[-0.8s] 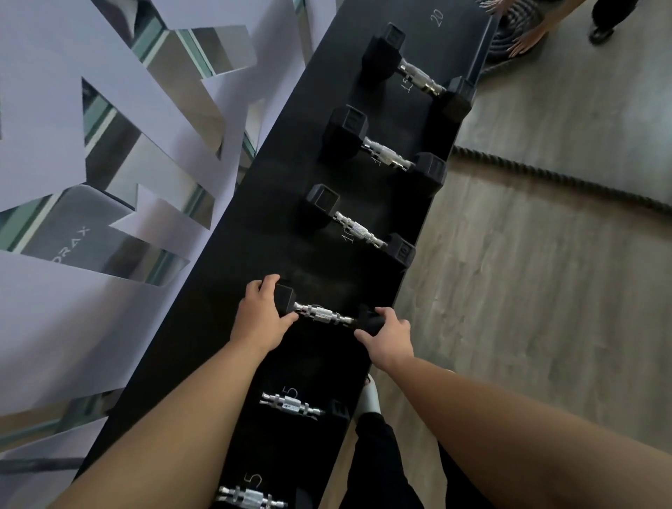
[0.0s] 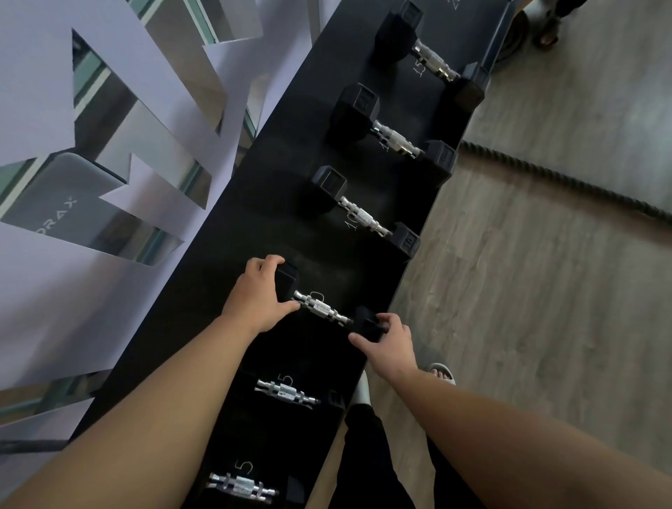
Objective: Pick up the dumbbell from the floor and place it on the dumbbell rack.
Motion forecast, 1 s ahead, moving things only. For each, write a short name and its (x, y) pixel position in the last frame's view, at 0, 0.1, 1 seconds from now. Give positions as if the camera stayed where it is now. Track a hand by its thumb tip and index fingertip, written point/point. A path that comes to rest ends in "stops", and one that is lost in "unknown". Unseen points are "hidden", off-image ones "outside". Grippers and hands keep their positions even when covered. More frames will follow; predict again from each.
left hand: (301, 304)/(280, 259) (310, 298)/(282, 254) (342, 209)/(331, 175)
right hand: (354, 327)/(379, 313) (366, 306)/(392, 299) (394, 234)/(413, 228)

